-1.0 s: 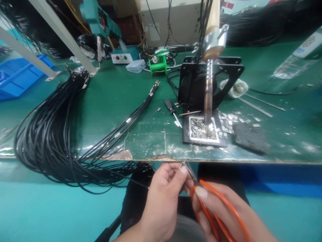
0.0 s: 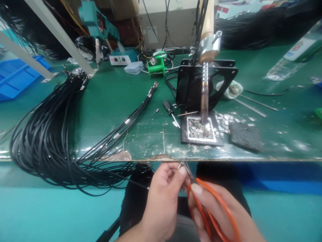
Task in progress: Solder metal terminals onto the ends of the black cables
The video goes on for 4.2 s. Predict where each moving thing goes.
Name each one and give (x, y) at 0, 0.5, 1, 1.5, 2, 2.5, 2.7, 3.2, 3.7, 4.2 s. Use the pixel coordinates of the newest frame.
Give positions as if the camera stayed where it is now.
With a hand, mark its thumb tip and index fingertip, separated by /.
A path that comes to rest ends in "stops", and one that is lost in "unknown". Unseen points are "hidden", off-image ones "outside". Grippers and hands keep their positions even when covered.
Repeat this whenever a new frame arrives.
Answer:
black cable with metal terminal: (180, 166) (188, 170) (196, 161) (199, 147) (199, 145) stops
left hand: (185, 166)/(185, 172) (193, 171)/(191, 178) (206, 160)/(204, 169) (203, 146)/(205, 157) (202, 145)/(204, 155) (203, 143)/(204, 155) stops

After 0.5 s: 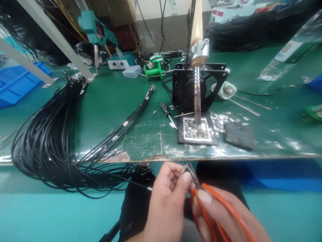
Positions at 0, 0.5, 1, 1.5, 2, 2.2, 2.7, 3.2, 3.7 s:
black cable with metal terminal: (184, 169) (192, 160) (194, 147) (194, 145) stops
left hand: (189, 170)/(187, 177) (200, 158)/(199, 167) (197, 146)/(200, 156) stops

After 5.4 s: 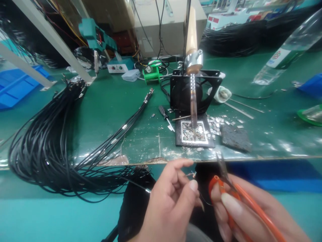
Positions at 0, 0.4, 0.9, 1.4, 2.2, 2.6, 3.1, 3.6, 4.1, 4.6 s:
orange-handled scissors: (233, 196) (231, 195) hidden hidden (234, 191) (233, 190) (238, 199) (230, 199) (224, 197) (220, 198)
black cable with metal terminal: (192, 175) (192, 176) (196, 183) (198, 187) (195, 198) (196, 201) (198, 198) (198, 198) (198, 201) (199, 205)
left hand: (194, 179)/(190, 165) (191, 180)/(193, 172) (199, 186)/(195, 182) (200, 189)/(191, 186) (192, 193)/(191, 201) (194, 196)/(194, 204) (192, 193)/(195, 205) (191, 196)/(194, 204) (192, 198)/(195, 206) (193, 201)/(196, 210)
right hand: (213, 194)/(210, 209) (211, 191)/(203, 198) unknown

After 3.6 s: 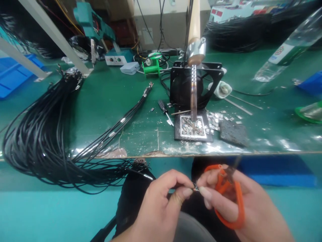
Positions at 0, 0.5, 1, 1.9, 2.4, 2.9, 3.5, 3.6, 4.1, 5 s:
orange-handled scissors: (226, 188) (223, 186) (220, 187) (297, 132) (291, 135) stops
black cable with metal terminal: (195, 190) (195, 192) (195, 196) (193, 189) (189, 187) (172, 172) (179, 165) (181, 169) (186, 185) (188, 174)
dark gray sponge pad: (233, 133) (233, 133) (233, 133) (233, 133) (237, 131) (204, 155) (196, 143) (198, 145) (201, 152) (232, 139)
left hand: (188, 187)/(191, 195) (189, 190)/(191, 197) (189, 192)/(192, 200) (188, 190)/(201, 188) (186, 186)/(191, 180) (187, 174)/(180, 154) (191, 166)/(184, 150) (192, 168)/(187, 154) (191, 183)/(192, 165) (185, 174)/(187, 165)
right hand: (198, 188)/(206, 193) (197, 186)/(204, 191) (196, 188)/(203, 192) (287, 138)/(293, 135) (228, 132)/(238, 123) (211, 151)/(207, 147) (201, 139)/(197, 132) (201, 140)/(197, 133) (202, 146)/(197, 140) unknown

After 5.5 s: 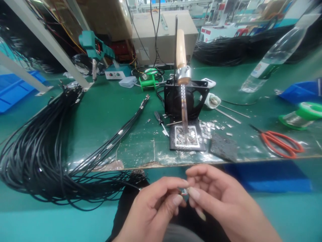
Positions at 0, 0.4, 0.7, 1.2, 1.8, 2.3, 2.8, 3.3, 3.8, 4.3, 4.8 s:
black cable with metal terminal: (183, 192) (185, 191) (186, 187) (184, 190) (184, 194) (184, 194) (184, 195) (174, 190) (171, 190) (180, 190) (178, 189)
left hand: (182, 195)/(190, 189) (182, 193)/(192, 195) (179, 192)/(188, 194) (182, 193)/(184, 192) (186, 195)/(187, 204) (183, 196)/(186, 203) (181, 196)/(186, 204) (171, 190)/(175, 195) (169, 191)/(171, 197) (179, 193)/(177, 198) (176, 189)/(176, 202)
right hand: (184, 188)/(185, 177) (185, 191)/(189, 175) (185, 188)/(188, 173) (183, 190)/(187, 176) (195, 196)/(186, 192) (195, 196)/(187, 199) (191, 196)/(188, 205) (194, 188)/(192, 189) (180, 191)/(186, 200) (185, 201)/(183, 213) (185, 199)/(179, 202)

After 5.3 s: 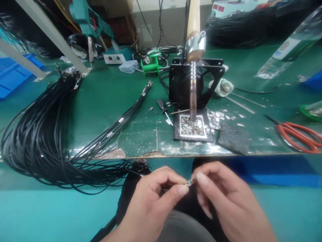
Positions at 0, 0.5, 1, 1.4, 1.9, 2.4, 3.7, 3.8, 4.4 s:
black cable with metal terminal: (189, 183) (190, 183) (189, 183) (189, 183) (189, 183) (190, 182) (200, 167) (200, 168) (198, 174)
left hand: (188, 186)/(187, 191) (192, 184)/(192, 195) (190, 182)/(186, 194) (189, 185)/(182, 194) (187, 188)/(182, 194) (191, 185)/(184, 191) (204, 172)/(200, 174) (204, 173)/(200, 176) (195, 175)/(198, 183)
right hand: (197, 173)/(195, 181) (192, 180)/(193, 187) (192, 181)/(194, 189) (189, 178)/(191, 186) (191, 179)/(193, 188) (191, 178)/(194, 187) (209, 171)/(206, 173) (208, 172)/(203, 174) (205, 179)/(198, 178)

